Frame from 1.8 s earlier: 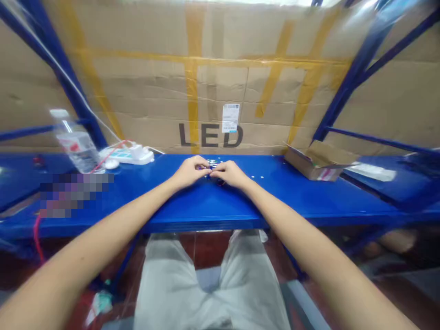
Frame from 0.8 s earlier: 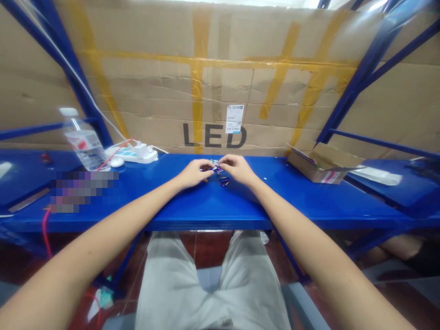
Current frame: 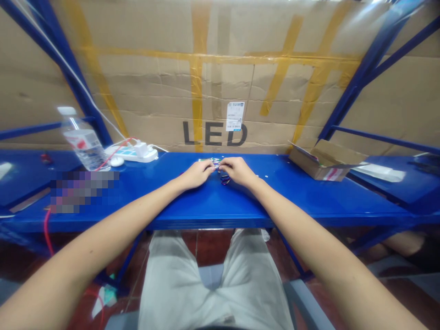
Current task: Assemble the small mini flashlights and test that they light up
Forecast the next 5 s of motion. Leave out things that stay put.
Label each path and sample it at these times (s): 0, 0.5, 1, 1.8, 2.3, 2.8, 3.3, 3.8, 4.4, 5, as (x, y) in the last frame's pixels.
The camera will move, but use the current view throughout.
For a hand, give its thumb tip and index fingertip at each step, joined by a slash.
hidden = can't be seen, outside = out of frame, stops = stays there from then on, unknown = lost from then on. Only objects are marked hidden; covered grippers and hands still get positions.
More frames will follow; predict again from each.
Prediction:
right hand: (220, 167)/(218, 170) (221, 170)/(226, 172) (222, 169)/(226, 172) (220, 166)/(227, 170) (222, 166)/(223, 169) (221, 166)/(224, 170) (221, 170)/(225, 170) (222, 168)/(223, 170) (228, 175)/(227, 175) (224, 172)/(216, 174)

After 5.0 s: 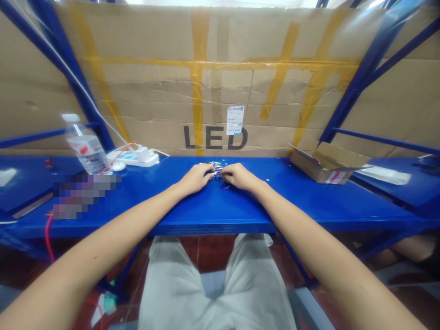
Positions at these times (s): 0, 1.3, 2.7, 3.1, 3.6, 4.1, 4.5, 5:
left hand: (213, 174)/(215, 175) (213, 173)/(215, 174) (214, 172)/(214, 167) (194, 145)/(211, 156) (195, 147)/(214, 158) stops
right hand: (225, 176)/(217, 178) (225, 173)/(219, 174) (219, 173)/(219, 172) (220, 172)/(215, 171) (218, 174)/(209, 168) (218, 174)/(213, 172) stops

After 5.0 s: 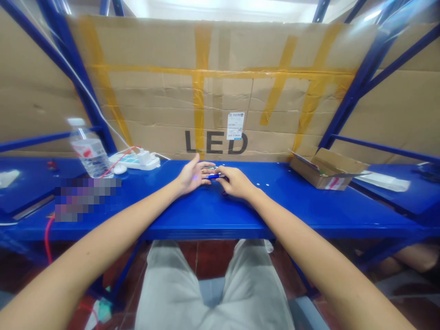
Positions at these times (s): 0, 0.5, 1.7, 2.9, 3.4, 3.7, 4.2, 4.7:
left hand: (198, 152)/(215, 165) (198, 153)/(215, 166) (202, 160)/(214, 172) (201, 159)/(214, 172) (216, 170)/(214, 171) (211, 172)/(210, 170) (209, 176)/(208, 177) (209, 175)/(208, 177)
right hand: (218, 179)/(214, 178) (219, 178)/(214, 177) (218, 180)/(206, 174) (216, 177)/(207, 175) (218, 176)/(216, 168) (224, 172)/(222, 172) (220, 174)/(222, 178) (224, 172)/(223, 171)

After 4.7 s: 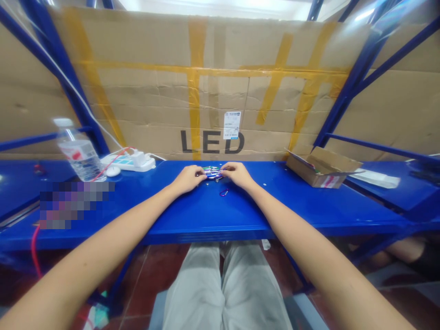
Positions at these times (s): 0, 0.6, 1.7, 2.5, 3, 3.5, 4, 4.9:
purple mini flashlight: hidden hidden (179, 178) (217, 178) (216, 181) (216, 175) stops
left hand: (207, 176)/(205, 178) (205, 179)/(204, 181) (182, 186)/(180, 184) (209, 183)/(208, 184) (205, 187)/(206, 189) (216, 177)/(216, 176) (217, 179)/(218, 177) (210, 177)/(210, 175)
right hand: (221, 172)/(220, 171) (223, 178)/(221, 179) (226, 177)/(224, 179) (219, 183)/(217, 180) (216, 187)/(217, 186) (221, 179)/(215, 178) (221, 179)/(216, 179) (221, 174)/(213, 171)

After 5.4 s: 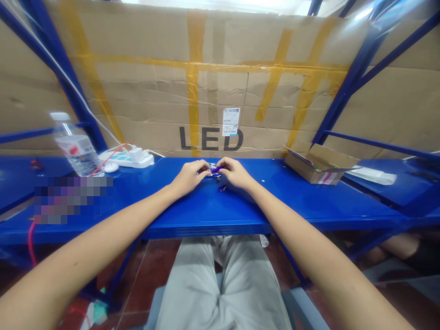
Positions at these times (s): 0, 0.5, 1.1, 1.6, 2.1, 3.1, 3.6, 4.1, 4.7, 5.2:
purple mini flashlight: (214, 170) (214, 170) (214, 171) (215, 170) (216, 170) (215, 170) (213, 173) (211, 176) stops
left hand: (210, 171)/(209, 171) (212, 172)/(210, 172) (218, 175)/(215, 172) (216, 174)/(214, 173) (214, 175)/(215, 173) (213, 173)/(214, 172) (211, 173)/(213, 173) (193, 175)/(197, 176) (190, 182)/(191, 182) (200, 169)/(202, 169)
right hand: (220, 170)/(217, 167) (218, 172)/(217, 168) (216, 177)/(213, 171) (217, 177)/(216, 170) (216, 175)/(217, 169) (215, 176)/(217, 169) (214, 180)/(211, 168) (215, 179)/(212, 177) (212, 185)/(212, 176) (215, 181)/(213, 177)

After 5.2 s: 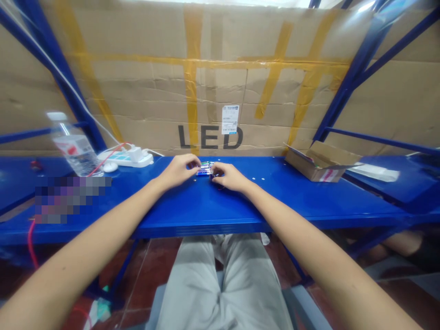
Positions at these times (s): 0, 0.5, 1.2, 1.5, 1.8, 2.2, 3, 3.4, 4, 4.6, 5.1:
purple mini flashlight: (211, 176) (213, 172) (214, 173) (212, 177) (211, 177) (210, 178) (211, 178) (212, 176) (210, 176) (200, 167) (206, 168)
left hand: (200, 168)/(201, 168) (210, 172)/(212, 172) (212, 175)/(215, 175) (201, 166)/(206, 164) (194, 179)/(200, 180) (193, 181)/(195, 182) (195, 184)/(198, 184) (203, 171)/(207, 168) (209, 173)/(211, 174) (203, 158)/(204, 157) (210, 168)/(209, 168)
right hand: (215, 179)/(212, 176) (216, 177)/(212, 173) (214, 179)/(214, 173) (213, 181)/(214, 174) (213, 182)/(214, 175) (212, 183)/(213, 176) (213, 184)/(213, 177) (213, 182)/(213, 176) (212, 183)/(212, 178) (224, 172)/(221, 173) (218, 172)/(217, 172)

